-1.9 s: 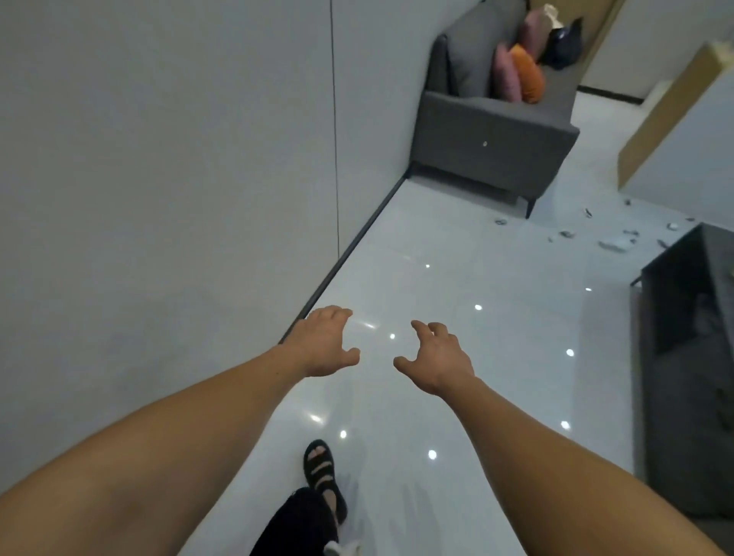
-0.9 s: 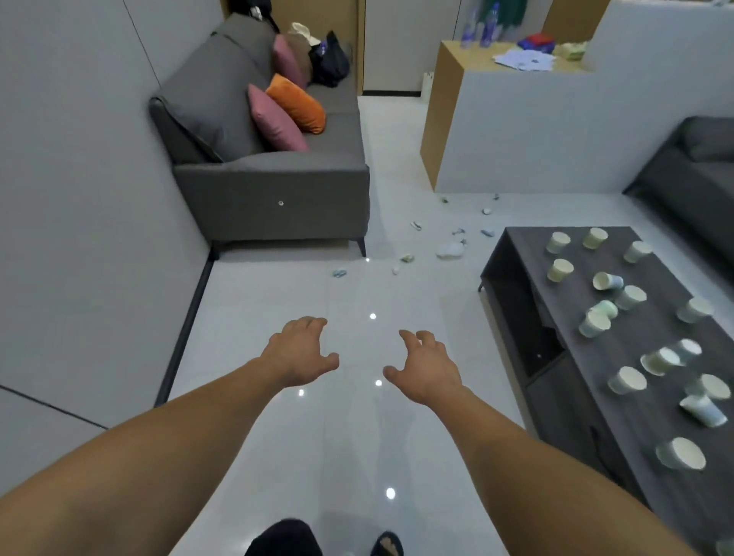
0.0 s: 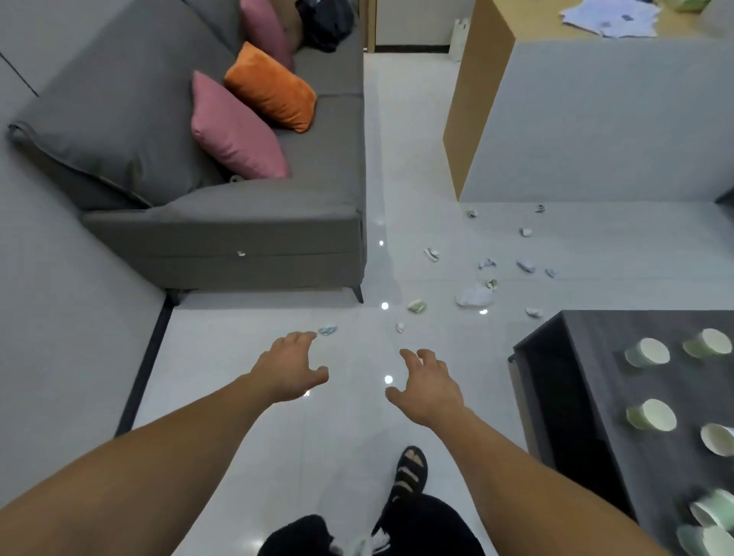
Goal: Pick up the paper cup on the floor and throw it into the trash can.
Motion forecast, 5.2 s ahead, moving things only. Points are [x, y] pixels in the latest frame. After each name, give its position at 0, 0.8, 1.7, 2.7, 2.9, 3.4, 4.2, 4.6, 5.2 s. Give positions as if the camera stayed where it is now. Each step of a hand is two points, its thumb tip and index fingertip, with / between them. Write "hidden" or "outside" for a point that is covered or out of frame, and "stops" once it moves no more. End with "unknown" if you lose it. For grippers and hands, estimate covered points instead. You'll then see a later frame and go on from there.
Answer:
crushed blue-striped paper cup: [328, 330] [328, 330] [329, 331] [377, 328] [377, 329] [368, 294] [253, 381] outside hidden
small white crumpled paper wad: [399, 328] [399, 328] [399, 328] [396, 333] [395, 334] [391, 301] [294, 316] outside outside
left hand: [327, 366]/[313, 329] [324, 304]/[310, 297] [327, 328]/[315, 323] [385, 326]/[378, 322] [385, 327]/[378, 322] [377, 291]/[368, 288] [267, 364]/[239, 374] outside unknown
right hand: [389, 383]/[405, 345] [337, 311]/[341, 297] [329, 333]/[327, 324] [396, 330]/[400, 318] [396, 332]/[394, 329] [390, 299]/[388, 294] [297, 319]/[278, 314] outside unknown

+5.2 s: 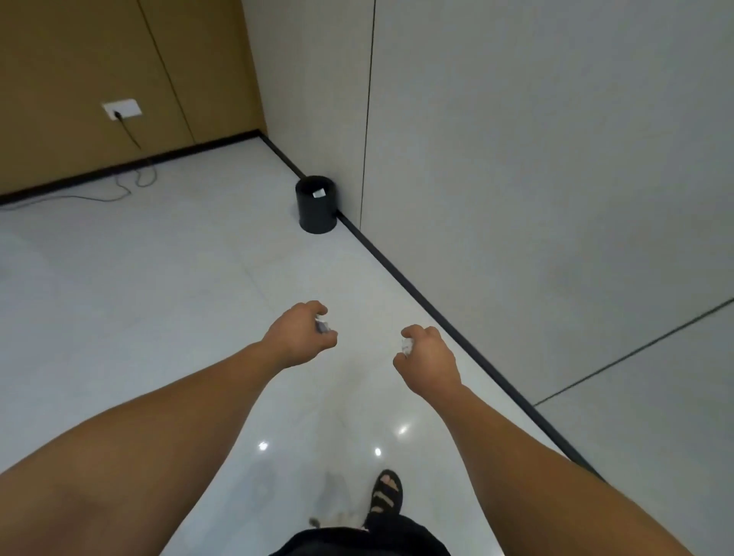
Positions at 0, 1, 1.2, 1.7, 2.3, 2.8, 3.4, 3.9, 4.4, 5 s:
crushed blue-striped paper cup: [322, 327] [266, 146] [273, 119] [271, 90] [286, 106] [303, 139] hidden hidden hidden hidden
small white crumpled paper wad: [407, 346] [306, 147] [311, 118] [305, 86] [302, 104] [309, 138] hidden hidden hidden hidden
left hand: [333, 332]/[324, 311] [272, 147]/[267, 139] [279, 121]/[273, 112] [276, 94]/[270, 87] [289, 106]/[288, 103] [305, 141]/[303, 139] [290, 116]/[293, 117] [314, 99]/[332, 99] [310, 165]/[341, 171] [360, 341]/[402, 368]
right hand: [406, 353]/[404, 330] [306, 157]/[309, 149] [312, 131]/[313, 124] [305, 98]/[307, 92] [303, 111]/[305, 110] [308, 142]/[312, 141] [297, 122]/[309, 124] [314, 115]/[332, 122] [286, 197]/[302, 214] [301, 375]/[303, 426]

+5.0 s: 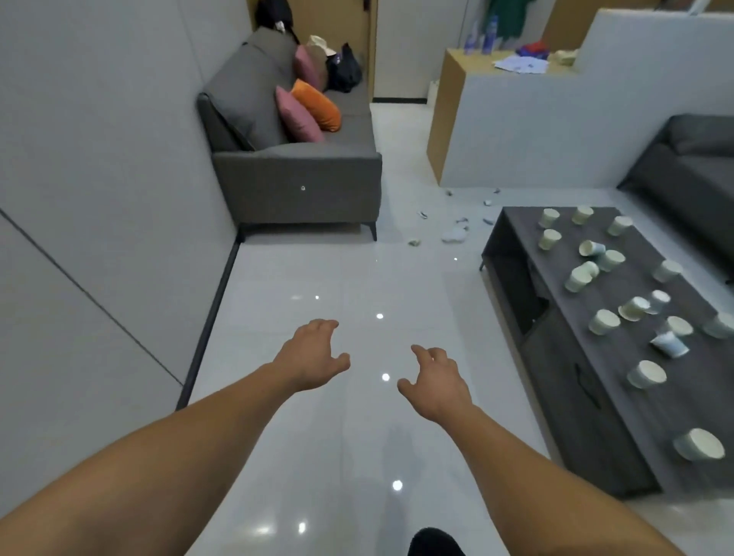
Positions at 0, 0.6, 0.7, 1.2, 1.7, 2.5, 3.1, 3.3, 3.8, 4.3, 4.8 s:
thin white plastic bag: [454, 235] [454, 235] [454, 235] [454, 235] [454, 235] [454, 235] [454, 235] [449, 242] [434, 222] [411, 224] [415, 211]
flattened green and white paper cup: [414, 242] [414, 242] [414, 242] [414, 242] [414, 242] [414, 242] [414, 242] [414, 242] [414, 242] [414, 242] [426, 219]
left hand: [348, 353]/[333, 319] [450, 232]/[436, 217] [450, 220]/[437, 207] [443, 159]/[435, 154] [446, 140]/[437, 138] [442, 178]/[438, 178] [450, 228]/[446, 226] [446, 230]/[442, 228] [437, 224]/[438, 222] [417, 225]/[411, 225] [417, 210]/[414, 211]
right hand: [403, 376]/[417, 341] [482, 247]/[489, 229] [480, 234]/[487, 219] [467, 172]/[474, 164] [468, 149]/[471, 144] [451, 187]/[456, 187] [451, 239]/[457, 232] [453, 242]/[454, 240] [439, 218]/[433, 221] [418, 244]/[416, 243] [426, 219]/[425, 218]

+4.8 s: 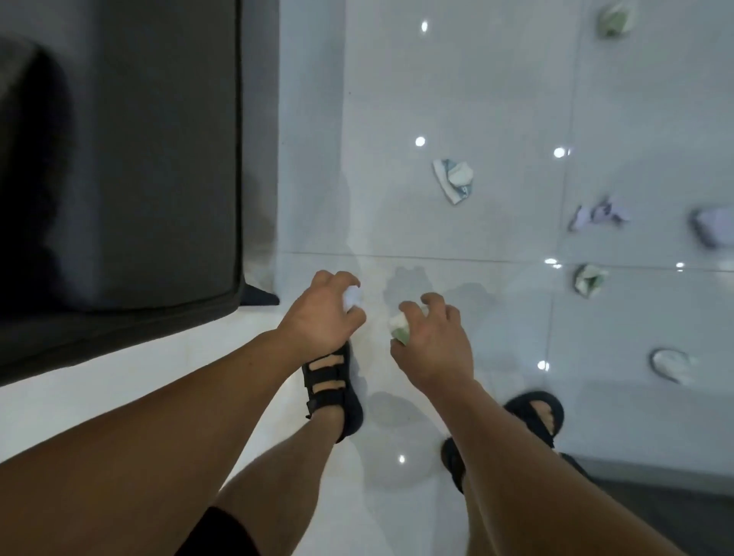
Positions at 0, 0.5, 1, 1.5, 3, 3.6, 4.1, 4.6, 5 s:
thin white plastic bag: [352, 298] hidden hidden hidden hidden hidden outside outside outside
flattened green and white paper cup: [401, 327] [175, 554] hidden hidden outside outside outside outside outside

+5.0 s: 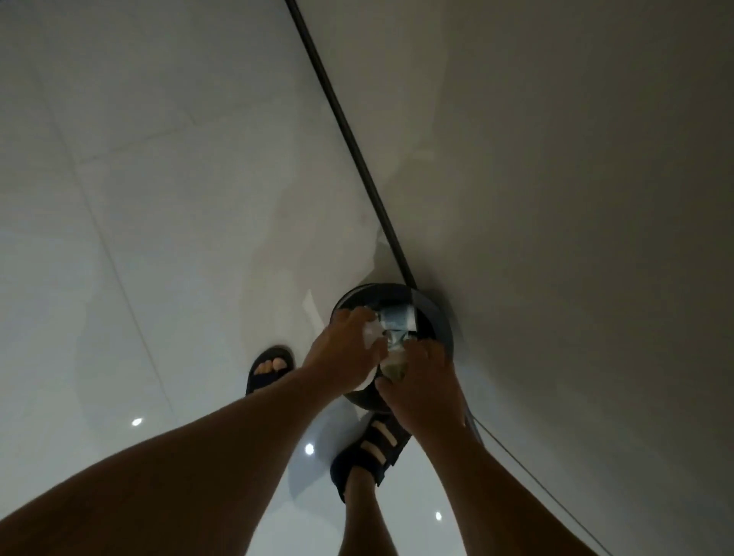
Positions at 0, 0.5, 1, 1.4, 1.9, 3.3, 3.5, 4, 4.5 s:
thin white plastic bag: [372, 342] [369, 343] [368, 362] [368, 362] hidden hidden hidden hidden hidden
left hand: [385, 335]/[373, 309] [361, 343]/[357, 311] [325, 423]/[331, 275] unknown
right hand: [378, 372]/[402, 338] [367, 384]/[398, 341] [426, 510]/[505, 370] unknown

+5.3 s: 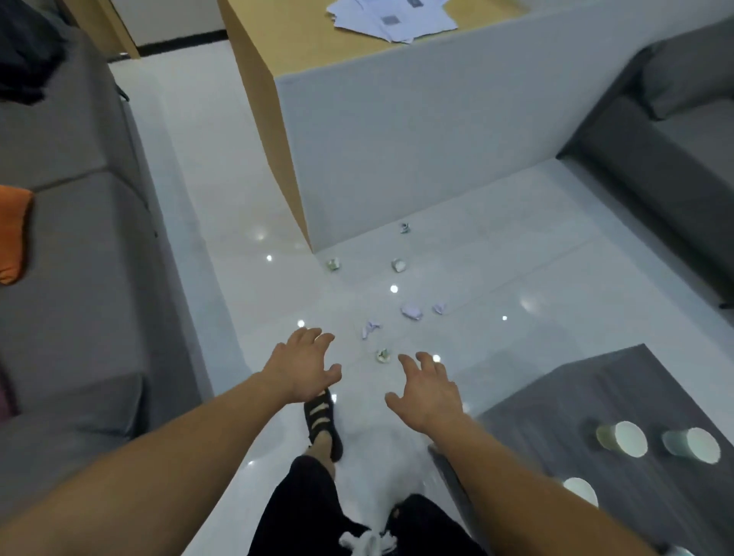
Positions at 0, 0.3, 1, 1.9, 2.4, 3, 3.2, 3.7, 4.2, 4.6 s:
crushed blue and white paper cup: [426, 371] [426, 371] [426, 371] [396, 357] [347, 358] [339, 331] [314, 316] [217, 446] outside hidden
crumpled green and white paper cup: [383, 355] [383, 355] [383, 355] [383, 355] [379, 357] [367, 325] [348, 306] [260, 394] outside hidden
left hand: [339, 363]/[330, 329] [360, 315]/[355, 296] [415, 347]/[413, 335] [400, 352]/[404, 346] [355, 356]/[350, 346] [345, 330]/[342, 318] [318, 318]/[313, 307] [230, 448]/[201, 434] outside unknown
right hand: [387, 391]/[401, 352] [392, 339]/[408, 318] [423, 364]/[433, 352] [394, 351]/[403, 338] [380, 363]/[379, 349] [361, 332]/[365, 317] [342, 313]/[344, 294] [261, 413]/[241, 382] outside unknown

